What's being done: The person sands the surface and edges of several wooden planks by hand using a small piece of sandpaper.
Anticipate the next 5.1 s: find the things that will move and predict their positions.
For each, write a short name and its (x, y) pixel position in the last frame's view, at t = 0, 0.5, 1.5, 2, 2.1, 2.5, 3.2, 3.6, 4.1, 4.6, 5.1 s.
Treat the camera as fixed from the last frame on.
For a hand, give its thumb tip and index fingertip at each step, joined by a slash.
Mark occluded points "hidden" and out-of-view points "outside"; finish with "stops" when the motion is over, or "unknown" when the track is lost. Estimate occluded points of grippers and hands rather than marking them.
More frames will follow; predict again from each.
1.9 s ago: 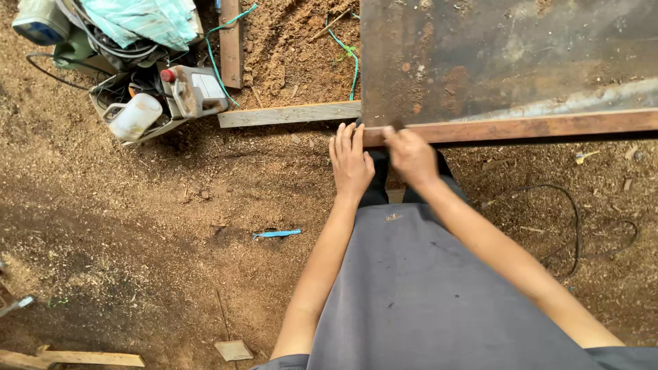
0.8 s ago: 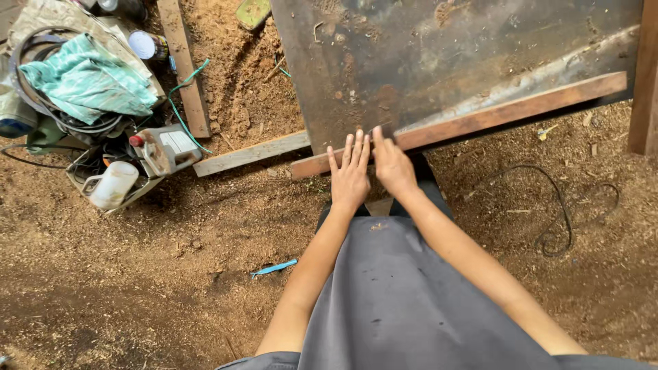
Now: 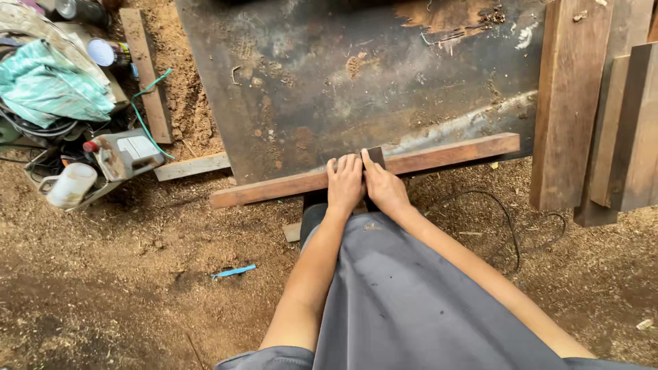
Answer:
long narrow wooden plank: (365, 171) (376, 166) (375, 154) (371, 154) (368, 156) (374, 156) (384, 147) (384, 149) (374, 149) (374, 147) (362, 149)
small piece of sandpaper: (375, 157) (413, 147) (413, 135) (507, 109) (479, 121) (489, 125) (487, 121) (482, 122) (438, 132) (433, 132) (418, 127)
left hand: (364, 172)/(362, 154) (377, 180)/(370, 157) (393, 168)/(391, 141) (448, 156)/(450, 124) (457, 146)/(462, 121) (466, 140)/(472, 117) (455, 151)/(467, 117) (436, 164)/(447, 125) (422, 171)/(421, 132) (418, 174)/(410, 141) (417, 170)/(415, 148)
right hand: (369, 174)/(368, 149) (406, 158)/(403, 142) (408, 155)/(405, 129) (489, 121)/(498, 95) (474, 140)/(473, 112) (477, 144)/(481, 116) (471, 140)/(479, 108) (458, 142)/(477, 105) (444, 155)/(434, 109) (434, 159)/(426, 108) (417, 151)/(407, 115)

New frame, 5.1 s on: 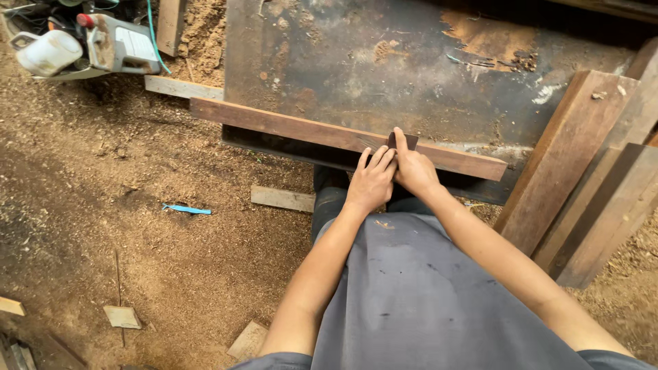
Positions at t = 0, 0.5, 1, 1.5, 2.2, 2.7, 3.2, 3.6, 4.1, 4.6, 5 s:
long narrow wooden plank: (347, 138) (339, 136) (338, 130) (349, 134) (353, 136) (359, 134) (361, 131) (370, 123) (367, 137) (362, 143) (359, 139)
small piece of sandpaper: (405, 142) (389, 135) (360, 136) (378, 139) (351, 134) (358, 120) (346, 115) (348, 106) (345, 120) stops
left hand: (388, 179)/(394, 158) (371, 172)/(377, 148) (319, 155)/(321, 140) (310, 149)/(311, 129) (306, 145)/(308, 117) (323, 135)/(322, 109) (324, 127)/(324, 114) (323, 125)/(322, 106) (304, 139)/(320, 121) (300, 138)/(318, 124) (300, 129)/(316, 115)
right hand: (396, 163)/(400, 126) (383, 154)/(389, 119) (350, 160)/(363, 115) (366, 157)/(381, 119) (341, 157)/(350, 109) (345, 135)/(349, 117) (346, 128)/(351, 120) (344, 127)/(350, 112) (342, 135)/(348, 125) (339, 138)/(344, 131) (340, 138)/(346, 125)

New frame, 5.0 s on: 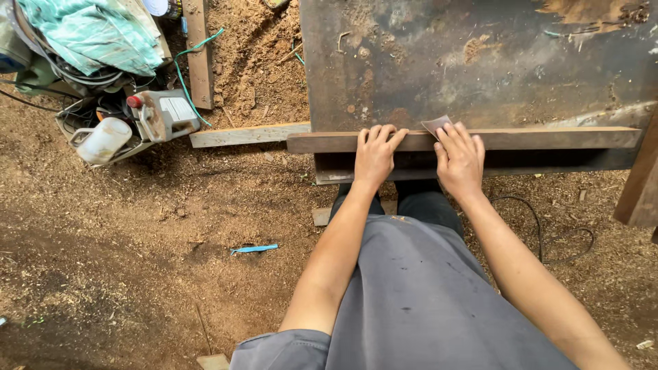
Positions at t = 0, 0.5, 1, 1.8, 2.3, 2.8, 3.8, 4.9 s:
long narrow wooden plank: (465, 140) (460, 141) (458, 156) (467, 134) (474, 136) (475, 145) (453, 143) (440, 146)
small piece of sandpaper: (436, 126) (440, 133) (315, 154) (437, 124) (409, 125) (433, 133) (527, 126) (407, 133)
left hand: (388, 148)/(405, 128) (393, 154)/(402, 140) (396, 168)/(407, 155) (400, 146)/(400, 125) (386, 154)/(393, 130) (397, 164)/(406, 130) (457, 173)/(464, 132) (406, 175)/(411, 139)
right hand: (438, 144)/(440, 129) (434, 156)/(434, 141) (316, 179)/(308, 161) (417, 145)/(422, 126) (404, 150)/(403, 134) (429, 156)/(426, 139) (525, 150)/(525, 128) (423, 161)/(413, 139)

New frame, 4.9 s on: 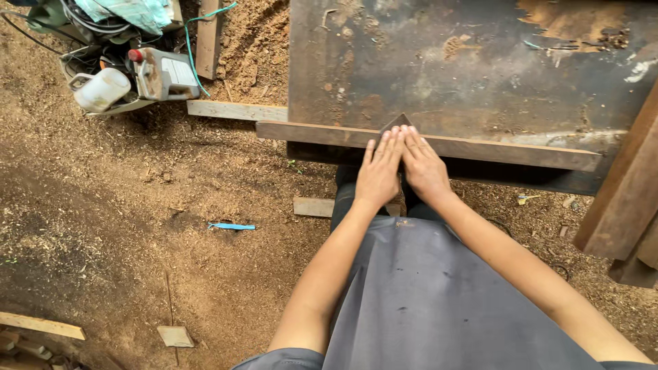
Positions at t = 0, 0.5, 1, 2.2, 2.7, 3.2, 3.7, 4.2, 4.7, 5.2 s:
long narrow wooden plank: (428, 145) (433, 147) (422, 142) (400, 138) (408, 140) (437, 146) (450, 137) (440, 144) (449, 148) (452, 151)
small piece of sandpaper: (398, 126) (373, 129) (355, 132) (287, 123) (374, 141) (386, 138) (402, 125) (403, 121) (454, 139) (441, 142)
left hand: (390, 169)/(400, 132) (367, 176)/(373, 140) (356, 179)/(356, 139) (309, 163)/(285, 130) (327, 168)/(325, 131) (337, 144)/(339, 119) (352, 152)/(346, 128) (342, 142)/(363, 123) (373, 156)/(382, 126) (394, 162)/(402, 132)
right hand: (409, 158)/(402, 134) (385, 161)/(375, 139) (376, 158)/(358, 137) (309, 151)/(289, 130) (384, 161)/(373, 141) (383, 161)/(389, 140) (401, 144)/(405, 130) (392, 140)/(394, 123) (429, 150)/(440, 133) (423, 156)/(433, 136)

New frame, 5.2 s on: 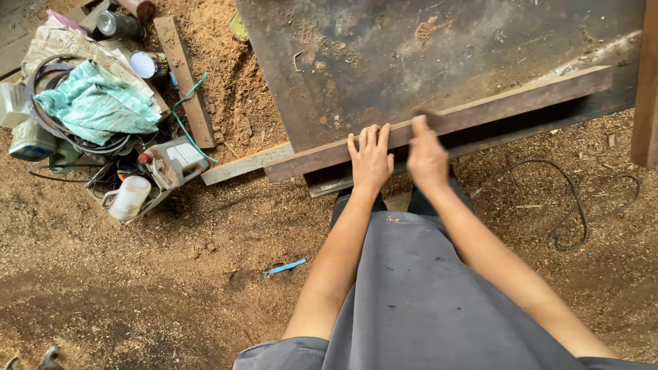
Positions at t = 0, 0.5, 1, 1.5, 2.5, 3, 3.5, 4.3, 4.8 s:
long narrow wooden plank: (442, 122) (414, 135) (422, 126) (414, 113) (410, 125) (408, 124) (405, 124) (402, 126) (398, 134)
small piece of sandpaper: (427, 120) (428, 128) (434, 119) (449, 90) (433, 105) (465, 89) (443, 95) (474, 86) (495, 92)
left hand: (391, 157)/(385, 126) (411, 149)/(410, 120) (411, 139)/(413, 112) (418, 127)/(406, 104) (412, 140)/(404, 115) (410, 140)/(404, 113) (403, 142)/(396, 118) (401, 143)/(399, 117) (417, 145)/(405, 116)
right hand: (415, 141)/(415, 118) (420, 148)/(418, 123) (437, 142)/(427, 118) (447, 111)/(442, 85) (432, 131)/(425, 97) (452, 108)/(452, 81) (426, 114)/(423, 96) (461, 107)/(463, 82) (478, 106)/(484, 82)

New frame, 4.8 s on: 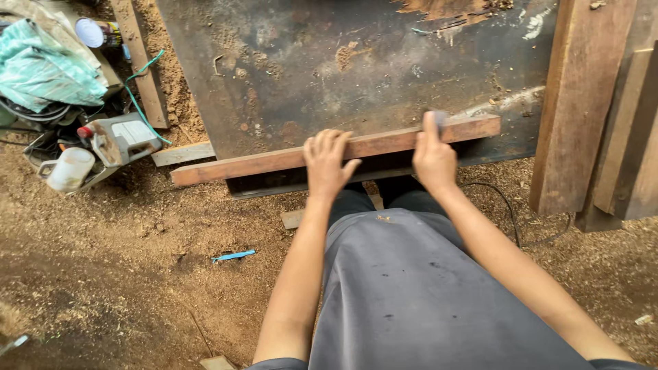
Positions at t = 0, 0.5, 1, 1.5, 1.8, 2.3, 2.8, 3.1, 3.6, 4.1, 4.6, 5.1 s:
long narrow wooden plank: (339, 150) (339, 147) (343, 149) (345, 151) (349, 145) (341, 149) (342, 149) (341, 146) (345, 144) (343, 142) (347, 140) (356, 139)
small piece of sandpaper: (436, 123) (457, 119) (460, 125) (487, 123) (477, 120) (465, 122) (419, 133) (362, 138) (363, 126) (321, 130) (315, 137) (328, 136)
left hand: (357, 163)/(347, 134) (383, 152)/(381, 127) (394, 155)/(392, 124) (405, 157)/(411, 120) (398, 159)/(411, 128) (383, 177)/(389, 140) (364, 184)/(361, 148) (353, 180)/(346, 146) (315, 183)/(312, 149) (279, 182)/(270, 150) (272, 180)/(255, 148) (283, 154)/(275, 136)
right hand: (419, 135)/(428, 112) (438, 133)/(451, 109) (435, 139)/(449, 115) (467, 134)/(479, 114) (462, 143)/(470, 116) (451, 138)/(465, 112) (407, 155)/(416, 120) (360, 157)/(364, 122) (348, 142)/(354, 111) (312, 141)/(314, 113) (303, 148)/(309, 119) (322, 154)/(321, 125)

